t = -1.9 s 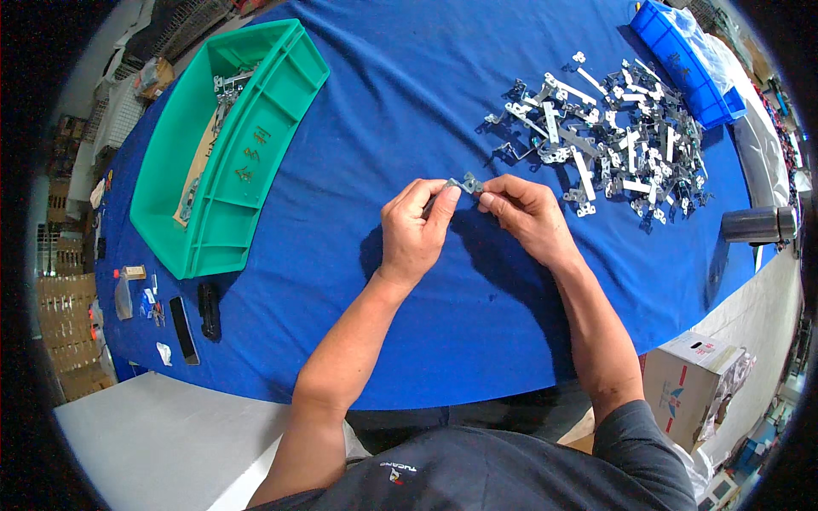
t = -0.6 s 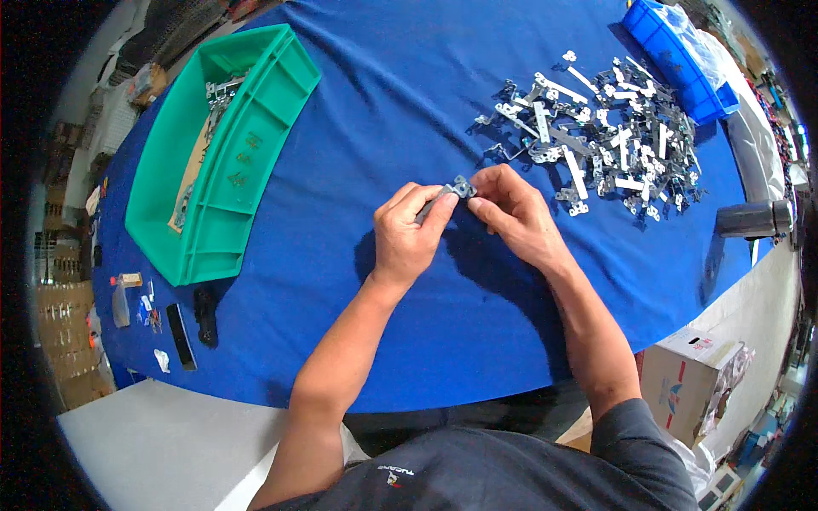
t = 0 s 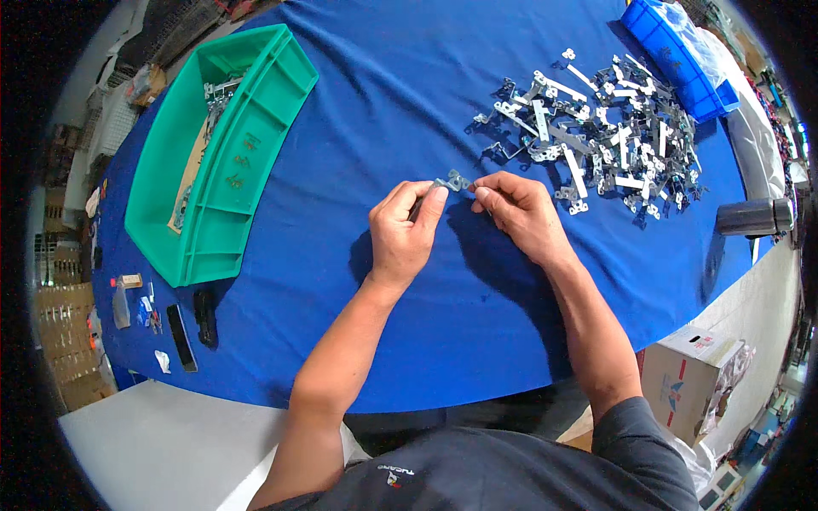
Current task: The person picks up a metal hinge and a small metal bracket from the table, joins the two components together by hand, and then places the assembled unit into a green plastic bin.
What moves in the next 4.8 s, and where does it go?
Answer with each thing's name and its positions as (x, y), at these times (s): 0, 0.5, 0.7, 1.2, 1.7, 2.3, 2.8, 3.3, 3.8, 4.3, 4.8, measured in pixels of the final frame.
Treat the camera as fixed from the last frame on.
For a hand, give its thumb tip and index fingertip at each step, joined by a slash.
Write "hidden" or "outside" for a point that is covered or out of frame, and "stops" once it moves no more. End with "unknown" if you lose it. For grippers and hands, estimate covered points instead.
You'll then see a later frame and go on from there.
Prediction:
right hand: (480, 191)/(473, 192) (476, 194)/(472, 195) (475, 197)/(473, 198) (494, 174)/(488, 177) (474, 195)/(472, 197) (482, 187)/(477, 192) (473, 194)/(470, 193) (483, 186)/(474, 188) (472, 197)/(469, 194) (480, 192)/(483, 185) (473, 207)/(473, 197)

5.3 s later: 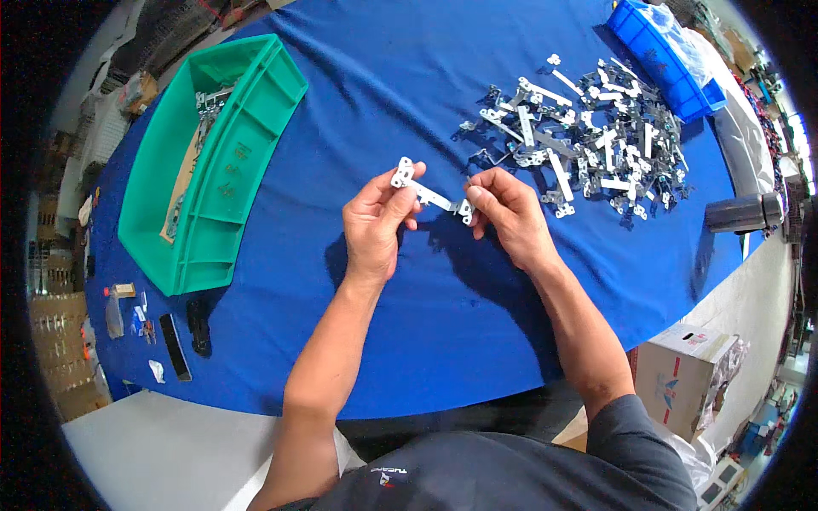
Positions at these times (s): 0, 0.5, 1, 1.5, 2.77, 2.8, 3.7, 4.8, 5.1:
silver metal hinge bracket: (432, 197) (420, 205) (428, 199) (441, 203) (444, 211) (445, 211) (442, 207) (444, 208) (448, 215)
left hand: (408, 190)/(407, 165) (422, 192)/(424, 168) (431, 197)/(430, 177) (441, 204)/(441, 183) (445, 210)/(440, 200) (446, 212)/(442, 201) (441, 207)/(437, 197) (443, 210)/(439, 200) (452, 217)/(448, 207)
right hand: (471, 185)/(465, 191) (463, 196)/(462, 193) (459, 203)/(457, 197) (461, 202)/(454, 198) (463, 197)/(456, 198) (464, 196)/(456, 198) (467, 194)/(455, 193) (465, 200)/(456, 199) (468, 192)/(460, 195)

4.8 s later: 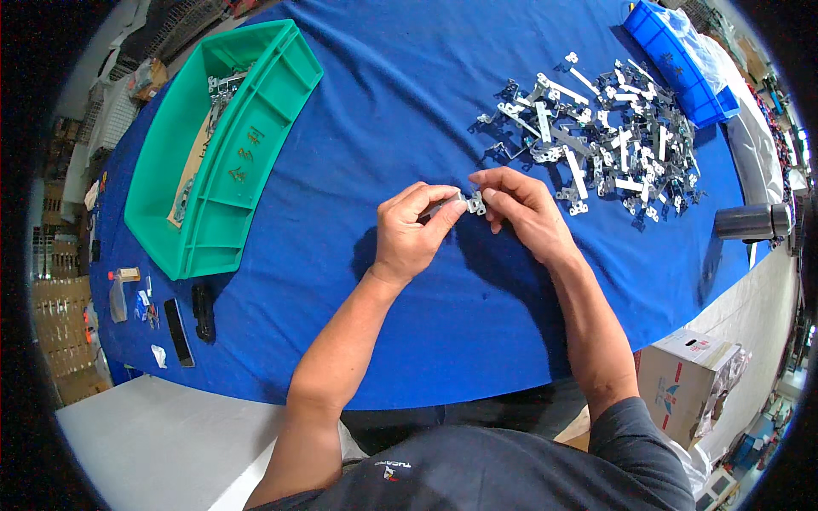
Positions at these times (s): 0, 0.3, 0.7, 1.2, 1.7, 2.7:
left hand: (458, 202)/(454, 192) (467, 209)/(463, 199) (455, 197)/(452, 189) (460, 207)/(458, 197) (442, 197)/(440, 186) (441, 199)/(438, 189)

